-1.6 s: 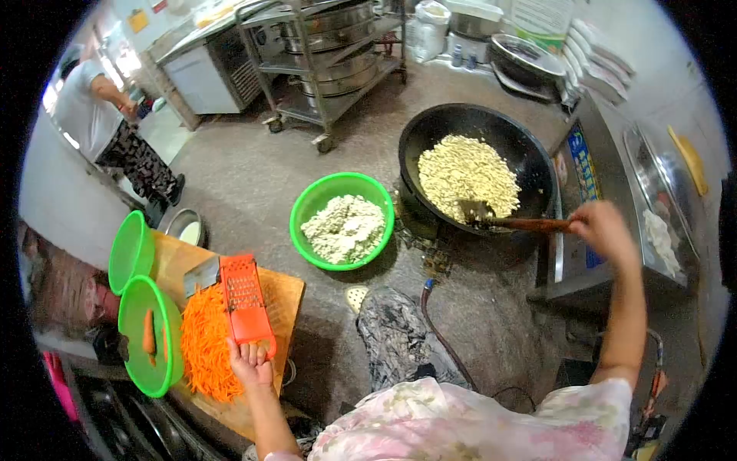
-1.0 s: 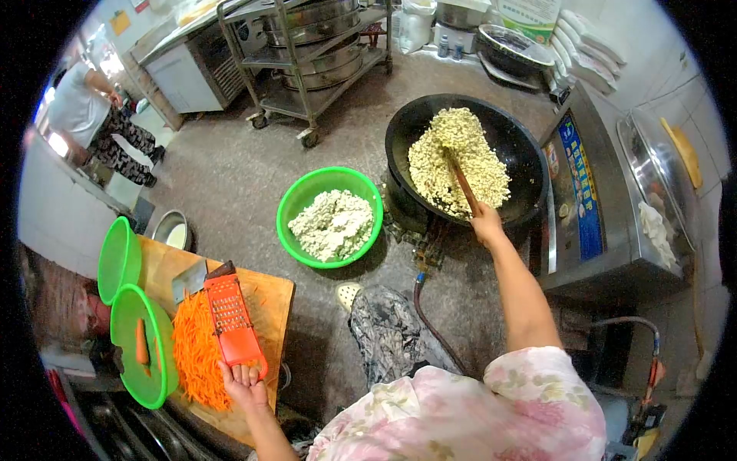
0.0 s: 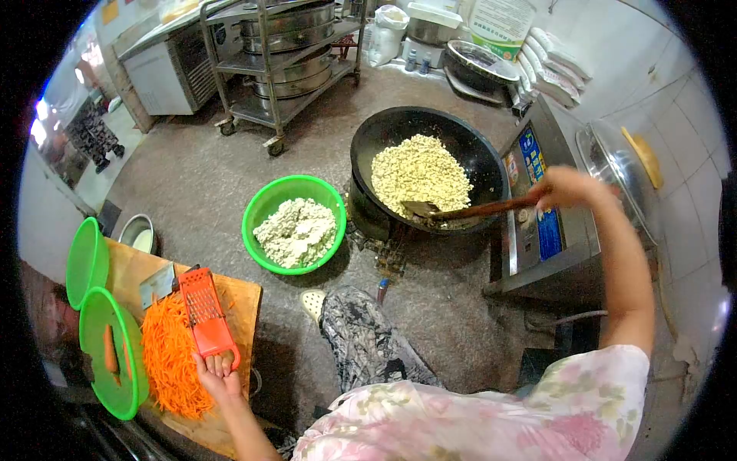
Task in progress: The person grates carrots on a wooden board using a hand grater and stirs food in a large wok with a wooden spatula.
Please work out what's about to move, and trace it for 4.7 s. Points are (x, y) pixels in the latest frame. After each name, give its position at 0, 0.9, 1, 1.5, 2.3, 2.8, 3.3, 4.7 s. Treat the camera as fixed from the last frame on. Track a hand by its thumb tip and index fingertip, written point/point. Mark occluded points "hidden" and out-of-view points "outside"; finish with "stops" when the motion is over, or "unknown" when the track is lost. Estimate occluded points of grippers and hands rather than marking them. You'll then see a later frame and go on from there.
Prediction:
orange hand grater: (206, 316) (194, 336) (202, 331) (184, 387) (167, 452) (114, 436) (121, 441) (116, 410)
long wooden-handled spatula: (474, 210) (441, 227) (444, 237) (425, 215) (401, 239) stops
pile of shredded carrot: (173, 354) (173, 354) (173, 354) (173, 354) (184, 359) (178, 369) (176, 370) (168, 363)
left hand: (191, 354)/(207, 368) (181, 377)/(195, 382) (187, 373)/(200, 377) (188, 423)/(199, 425) outside outside outside (136, 433)/(134, 426)
right hand: (542, 215)/(531, 203) (447, 271)/(454, 260) (446, 285)/(454, 269) (466, 248)/(463, 233) (195, 335)/(195, 313) (165, 345)/(162, 327) (179, 370)/(168, 343) (154, 368)/(142, 342)

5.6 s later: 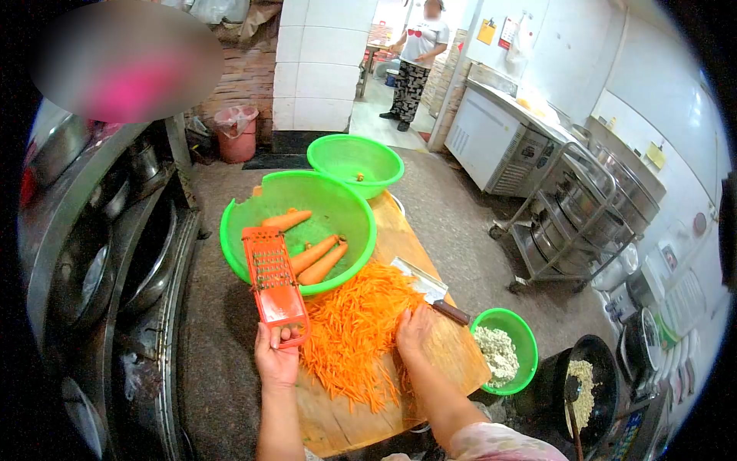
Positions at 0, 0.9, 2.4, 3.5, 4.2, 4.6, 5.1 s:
orange hand grater: (274, 282) (245, 283) (225, 278) (451, 370) (461, 366) (464, 373) (441, 393)
large carrot: (313, 254) (313, 254) (307, 250) (514, 352) (528, 351) (539, 347) (511, 361)
left hand: (259, 323)/(270, 321) (231, 324)/(244, 320) (213, 321)/(222, 319) (415, 395)/(422, 407) (439, 386)/(450, 385) (441, 391)/(453, 391) (413, 412)/(422, 418)
right hand: (406, 312)/(423, 304) (423, 328)/(435, 311) (288, 272)/(280, 264) (521, 369)/(506, 368) (528, 370)/(519, 368) (541, 366)/(530, 365) (521, 378)/(510, 373)

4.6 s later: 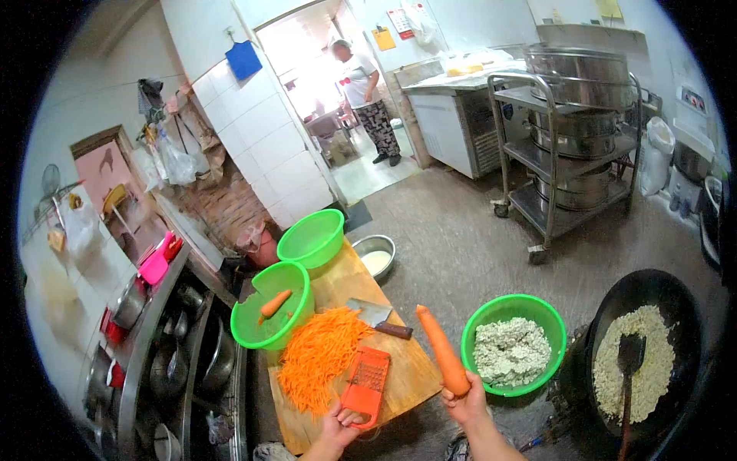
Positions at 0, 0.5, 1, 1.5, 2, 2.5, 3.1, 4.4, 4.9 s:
orange hand grater: (365, 385) (342, 402) (321, 389) (310, 390) (307, 392) stops
large carrot: (443, 352) (395, 372) (320, 404) (310, 375) (301, 379) (300, 384) (292, 411) (309, 375) (311, 374)
left hand: (336, 400)/(346, 400) (320, 415)/(324, 420) (308, 400)/(309, 409) (303, 397)/(306, 405) (302, 400)/(305, 405) (301, 401)/(304, 406) (300, 401)/(304, 406) (300, 405)/(302, 413) (298, 403)/(300, 412)
right hand: (469, 372)/(452, 371) (420, 389)/(417, 384) (332, 420)/(337, 404) (318, 390)/(320, 376) (309, 393)/(314, 381) (308, 397)/(314, 384) (301, 422)/(304, 409) (316, 383)/(320, 375) (316, 380)/(322, 375)

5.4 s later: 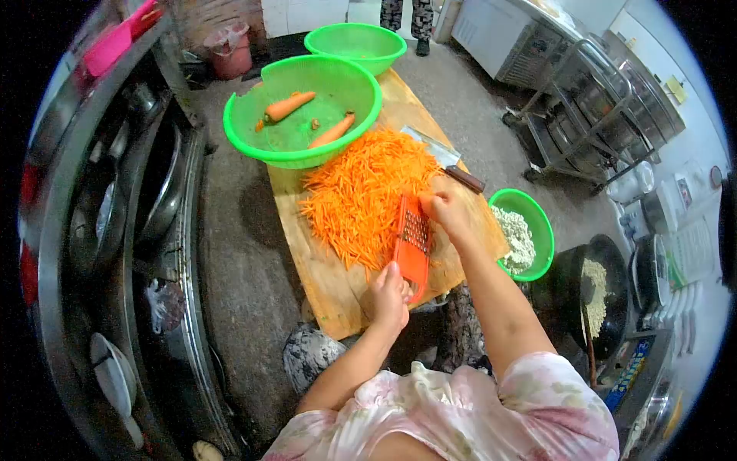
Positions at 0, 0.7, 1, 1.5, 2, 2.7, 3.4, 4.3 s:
orange hand grater: (412, 243) (429, 241) (428, 242) (418, 243) (450, 234) (428, 246) (427, 219) (386, 195)
large carrot: (428, 204) (443, 229) (436, 205) (423, 204) (454, 259) (448, 200) (436, 181) hidden
left hand: (392, 260)/(397, 275) (406, 256)/(411, 269) (406, 258)/(412, 271) (401, 256)/(406, 267) (429, 248)/(440, 251) (406, 259)/(411, 274) (406, 236)/(411, 249) (364, 223)/(369, 238)
right hand: (433, 200)/(435, 200) (442, 234)/(451, 230) (438, 208)/(446, 206) (426, 214)/(434, 207) (455, 255)/(463, 253) (451, 197)/(454, 202) (439, 187)/(445, 188) (392, 213)/(399, 213)

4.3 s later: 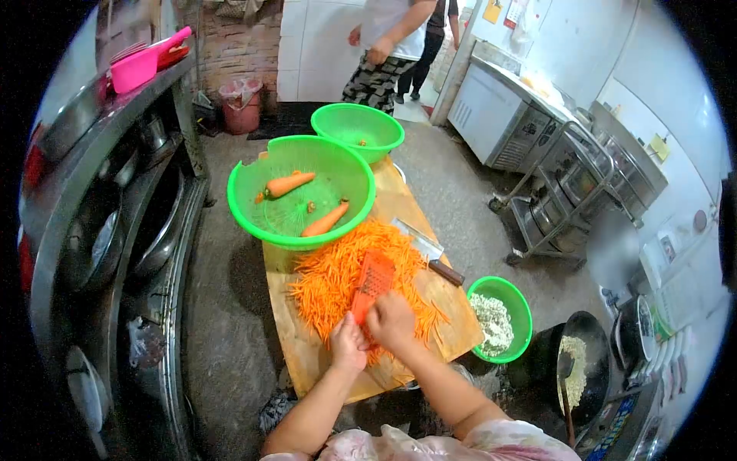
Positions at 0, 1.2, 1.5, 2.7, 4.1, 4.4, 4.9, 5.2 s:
orange hand grater: (371, 290) (357, 313) (368, 311) (380, 320) (385, 318) (374, 315) stops
large carrot: hidden (368, 268) (375, 271) (403, 282) (394, 304) (385, 299) (385, 309) (385, 285)
left hand: (349, 313)/(352, 327) (338, 326)/(343, 341) (346, 331)/(350, 344) (353, 332)/(358, 345) (363, 331)/(367, 346) (352, 328)/(356, 343) stops
right hand: (375, 307)/(381, 307) (369, 261)/(377, 268) (365, 302)/(372, 307) (399, 275)/(402, 279) (401, 309)/(404, 299) (388, 302)/(392, 293) (390, 309)/(392, 300) (388, 289)/(391, 281)

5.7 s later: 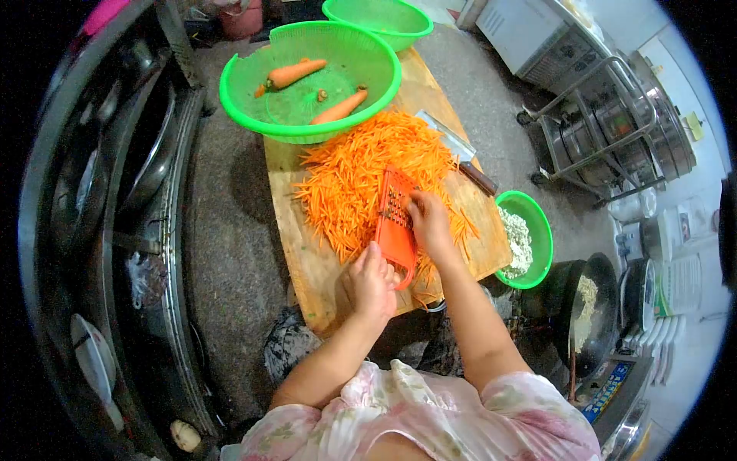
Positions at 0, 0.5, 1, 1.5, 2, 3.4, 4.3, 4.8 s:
large carrot: (410, 204) (419, 214) (413, 197) (415, 200) (414, 191) (412, 206) (410, 212) (407, 236)
right hand: (411, 209)/(414, 198) (420, 213)/(424, 199) (417, 201)/(417, 189) (418, 204)/(418, 192) (415, 195)/(414, 190) (412, 209)/(416, 199) (416, 214)/(419, 206) (410, 233)/(414, 225)

